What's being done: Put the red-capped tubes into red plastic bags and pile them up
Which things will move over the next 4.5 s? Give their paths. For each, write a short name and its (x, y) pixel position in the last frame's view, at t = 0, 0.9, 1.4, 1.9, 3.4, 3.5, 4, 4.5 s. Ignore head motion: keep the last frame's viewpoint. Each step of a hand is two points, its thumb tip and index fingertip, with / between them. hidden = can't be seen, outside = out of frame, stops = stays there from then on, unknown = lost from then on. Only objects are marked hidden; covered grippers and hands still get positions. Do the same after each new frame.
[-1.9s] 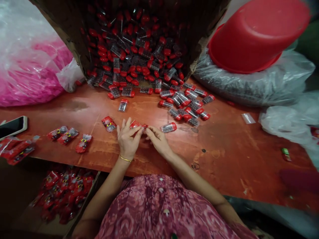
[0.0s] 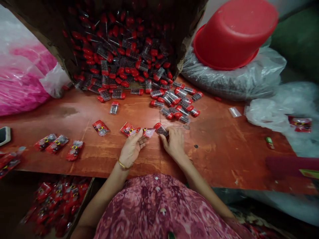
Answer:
red printed plastic bag: (146, 132) (147, 133) (148, 134) (145, 130) (85, 139) stops
red-capped tube: (161, 130) (162, 142) (161, 141) (156, 137) hidden hidden hidden hidden
red printed plastic bag: hidden hidden hidden hidden (131, 130) (132, 131) (136, 127) (145, 130)
red-capped tube: (166, 114) (166, 114) (166, 114) (166, 114) (163, 124) stops
left hand: (144, 129)/(144, 131) (148, 133)/(148, 133) (147, 132)/(147, 133) (153, 134)/(149, 132) (134, 131)/(130, 128) (134, 131)/(131, 129) (138, 131)/(135, 130) (141, 130)/(149, 136)
right hand: (163, 134)/(164, 132) (167, 139)/(166, 138) (165, 138)/(164, 137) (162, 137)/(160, 136) (169, 130)/(163, 127) (166, 131)/(162, 127) (140, 130)/(138, 133) (151, 129)/(149, 136)

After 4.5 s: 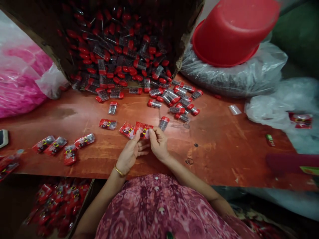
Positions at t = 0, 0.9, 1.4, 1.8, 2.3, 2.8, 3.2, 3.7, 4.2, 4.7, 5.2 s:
red printed plastic bag: (144, 131) (141, 132) (138, 130) (140, 132) (141, 132) (139, 128) (143, 125) (139, 122) (140, 124) (137, 127) (137, 129)
red-capped tube: (163, 123) (163, 123) (164, 123) (157, 143) (154, 140) (149, 136) (149, 133) (146, 132) (147, 134) (149, 134) (147, 137)
left hand: (140, 131)/(148, 136) (141, 128)/(141, 132) (137, 126)/(137, 130) (141, 128)/(142, 132) (149, 132)/(144, 131) (148, 131)/(146, 131) (152, 132)/(152, 131) (148, 130)/(151, 132) stops
right hand: (150, 130)/(148, 136) (154, 126)/(150, 133) (167, 128)/(165, 125) (161, 143)/(157, 145) (157, 140)/(153, 141) (151, 137)/(148, 138) (153, 134)/(151, 135) (151, 132)/(152, 134) (151, 134)/(151, 135) (150, 136)/(149, 134) (148, 138)/(147, 137)

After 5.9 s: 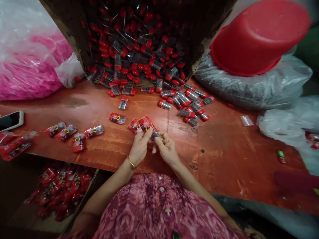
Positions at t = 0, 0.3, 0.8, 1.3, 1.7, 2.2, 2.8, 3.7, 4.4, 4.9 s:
red printed plastic bag: (148, 125) (149, 128) (115, 132) (79, 135) stops
red printed plastic bag: hidden hidden hidden (139, 126) (144, 124) (151, 127) (152, 127) (154, 131) (159, 127) (153, 127)
red-capped tube: (185, 113) (185, 113) (178, 119) (172, 124) (174, 123) (174, 123) (175, 126) (174, 143) (170, 139) (164, 138)
left hand: (153, 128)/(158, 132) (155, 131)/(157, 138) (76, 129)/(93, 123) (141, 127)/(140, 125) (146, 127)/(146, 125) (153, 128)/(151, 131) (153, 122)/(152, 128) (155, 126)/(155, 130) (165, 137)/(162, 133) (161, 130)/(159, 132)
right hand: (155, 137)/(155, 137) (152, 135)/(156, 139) (180, 116)/(179, 112) (179, 130)/(172, 128) (150, 130)/(148, 129) (157, 128)/(157, 137) (174, 131)/(171, 129) (176, 147)/(173, 148) (169, 142)/(166, 143) (163, 140)/(160, 141)

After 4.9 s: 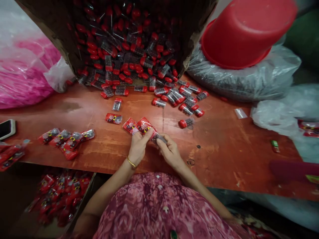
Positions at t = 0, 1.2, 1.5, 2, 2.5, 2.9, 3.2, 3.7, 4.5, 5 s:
red printed plastic bag: (146, 127) (115, 133) (81, 143) stops
red printed plastic bag: hidden hidden hidden (135, 127) (149, 126) (146, 130) (144, 128) (149, 131) (144, 128) (144, 126)
red-capped tube: (186, 123) (186, 123) (180, 123) (165, 122) (170, 122) (170, 122) (169, 123) (164, 145) (156, 137) (154, 135)
left hand: (155, 129)/(153, 131) (121, 129)/(127, 129) (92, 130)/(105, 127) (135, 126)/(134, 124) (144, 130)/(142, 127) (146, 129)/(145, 131) (143, 125)/(143, 128) (149, 130)/(147, 132) (151, 128)/(150, 130) (153, 129)/(153, 129)
right hand: (158, 140)/(155, 140) (157, 129)/(162, 128) (176, 123)/(183, 118) (159, 128)/(159, 124) (153, 124)/(152, 130) (152, 131)/(148, 136) (173, 125)/(169, 119) (168, 146)/(164, 147) (156, 136)/(154, 140) (154, 138)/(151, 139)

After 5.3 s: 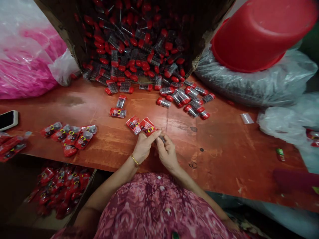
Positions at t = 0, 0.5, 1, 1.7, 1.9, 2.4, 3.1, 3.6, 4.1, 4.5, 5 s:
red printed plastic bag: (149, 127) (145, 129) (121, 138) (80, 152) stops
red printed plastic bag: hidden hidden hidden (137, 124) (141, 122) (148, 127) (149, 125) (152, 128) (156, 127) (156, 131) (153, 128)
red-capped tube: (191, 111) (191, 111) (190, 108) (173, 123) (174, 124) (174, 124) (176, 128) (171, 142) (170, 142) (170, 144) (167, 138)
left hand: (161, 131)/(160, 130) (159, 131)/(161, 133) (73, 128)/(88, 126) (137, 124)/(137, 122) (141, 125)/(141, 122) (150, 127)/(149, 129) (151, 123)/(149, 126) (155, 126)/(153, 130) (158, 128)/(156, 129) (158, 128)/(158, 129) (162, 131)/(158, 130)
right hand: (156, 138)/(154, 136) (154, 137)/(155, 140) (184, 111)/(188, 105) (159, 131)/(157, 129) (145, 129)/(144, 128) (154, 129)/(153, 136) (179, 133)/(175, 130) (176, 143)/(172, 143) (174, 143)/(172, 143) (175, 142)/(172, 143) (171, 139)/(166, 139)

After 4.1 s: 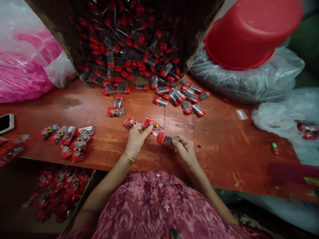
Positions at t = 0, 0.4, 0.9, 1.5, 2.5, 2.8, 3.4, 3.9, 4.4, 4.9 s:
red printed plastic bag: (153, 126) (154, 129) (151, 127) (148, 124) (151, 125) (149, 126) (98, 132) (95, 147) stops
red-capped tube: (167, 139) (168, 141) (164, 136) (159, 134) (158, 133) (154, 132) hidden hidden hidden hidden
red-capped tube: (186, 108) (186, 108) (186, 108) (186, 108) (186, 108) (186, 108) (186, 108) (165, 111) (167, 115) (167, 115)
right hand: (172, 140)/(169, 140) (172, 140)/(169, 141) (168, 137)/(164, 137) (161, 138)/(157, 136) (159, 136)/(155, 136) (152, 137)/(156, 137) (156, 107)/(160, 106) (163, 115)/(163, 108) (152, 129)/(149, 126) (144, 125)/(142, 123)

